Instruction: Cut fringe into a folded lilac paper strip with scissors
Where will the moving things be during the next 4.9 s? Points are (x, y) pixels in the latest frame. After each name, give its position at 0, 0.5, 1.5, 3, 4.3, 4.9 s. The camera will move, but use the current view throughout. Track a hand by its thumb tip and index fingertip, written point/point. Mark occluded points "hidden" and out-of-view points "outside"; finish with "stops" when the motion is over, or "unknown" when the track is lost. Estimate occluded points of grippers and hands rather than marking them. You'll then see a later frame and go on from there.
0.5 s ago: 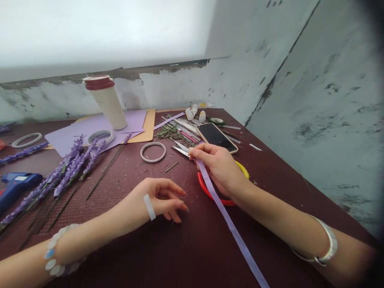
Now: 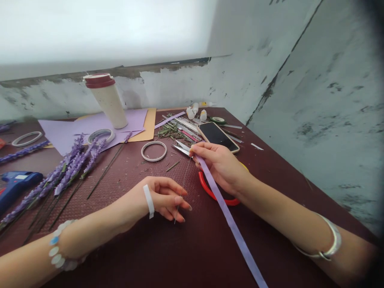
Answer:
long lilac paper strip: (231, 221) (229, 220) (234, 222) (189, 225) stops
thin floral wire: (184, 186) (184, 189) (188, 191) (182, 197) (177, 210) (178, 223)
left hand: (198, 203)/(184, 196) (200, 214)/(182, 203) (208, 219)/(183, 207) (206, 213)/(185, 215) (193, 190)/(178, 186) (204, 206)/(178, 201)
right hand: (184, 148)/(191, 153) (183, 147)/(191, 154) (183, 146)/(196, 154) (181, 157)/(192, 151) (176, 158)/(183, 151) (174, 159)/(184, 157)

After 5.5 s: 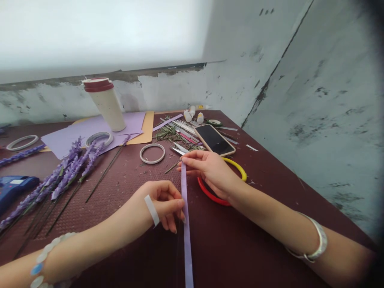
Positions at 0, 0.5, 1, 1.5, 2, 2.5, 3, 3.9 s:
long lilac paper strip: (187, 224) (188, 224) (192, 226) (194, 228) (193, 227) (195, 224) (193, 221) (169, 226)
thin floral wire: (179, 224) (181, 224) (185, 226) (187, 229) (189, 230) (192, 225) (194, 221) (169, 226)
left hand: (205, 207)/(178, 204) (208, 209)/(179, 203) (207, 206)/(185, 206) (208, 214)/(185, 214) (206, 215)/(189, 218) (217, 245)/(191, 237) (210, 254)/(194, 243) (194, 185)/(192, 192)

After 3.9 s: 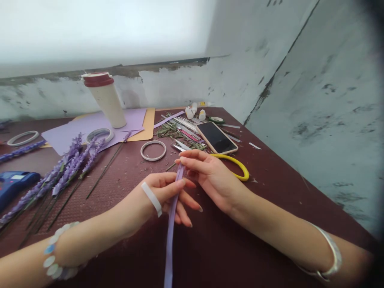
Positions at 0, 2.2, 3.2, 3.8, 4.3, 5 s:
long lilac paper strip: (171, 224) (155, 209) (150, 210) (158, 207) (158, 207) (166, 207)
thin floral wire: (171, 224) (153, 213) (149, 215) (157, 216) (159, 216) (171, 219)
left hand: (197, 183)/(194, 190) (161, 161)/(165, 157) (158, 158)/(159, 150) (152, 156)/(156, 147) (156, 157)/(159, 149) (153, 146)/(155, 143)

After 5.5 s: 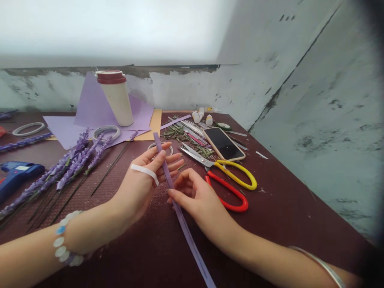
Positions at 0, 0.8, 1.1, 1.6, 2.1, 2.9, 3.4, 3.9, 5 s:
long lilac paper strip: (179, 211) (178, 212) (180, 215) (179, 219) (181, 219) (177, 211) (178, 212) (176, 211) (166, 187)
thin floral wire: (182, 221) (178, 212) (180, 215) (179, 219) (181, 219) hidden hidden hidden hidden
left hand: (168, 149)/(171, 145) (197, 184)/(198, 182) (202, 195)/(203, 199) (205, 197)/(204, 205) (205, 197)/(206, 202) (205, 189)/(203, 202) (204, 189)/(201, 204) (202, 186)/(201, 201) (186, 162)/(182, 171)
right hand: (164, 192)/(174, 189) (192, 166)/(195, 170) (187, 173)/(195, 182) (189, 178)/(199, 186) (191, 174)/(200, 186) (189, 173)/(199, 189) (187, 180)/(200, 188) (190, 173)/(201, 187) (223, 182)/(223, 173)

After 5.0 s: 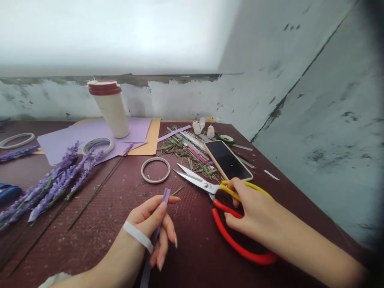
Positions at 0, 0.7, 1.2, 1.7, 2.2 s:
scissors with red and yellow handles: (221, 193) (229, 209) (226, 212) (229, 193) (208, 215)
left hand: (183, 201)/(179, 203) (178, 200)/(173, 211) (180, 198)/(168, 232) (175, 198)/(174, 203) (182, 203)/(179, 211)
right hand: (229, 213)/(229, 202) (225, 231)/(229, 215) (223, 238)/(224, 221) (223, 212)/(233, 199) (216, 214)/(215, 210)

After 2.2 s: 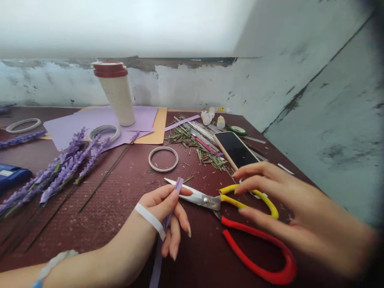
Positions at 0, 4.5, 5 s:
left hand: (197, 192)/(192, 200) (201, 195)/(184, 215) (201, 196)/(182, 220)

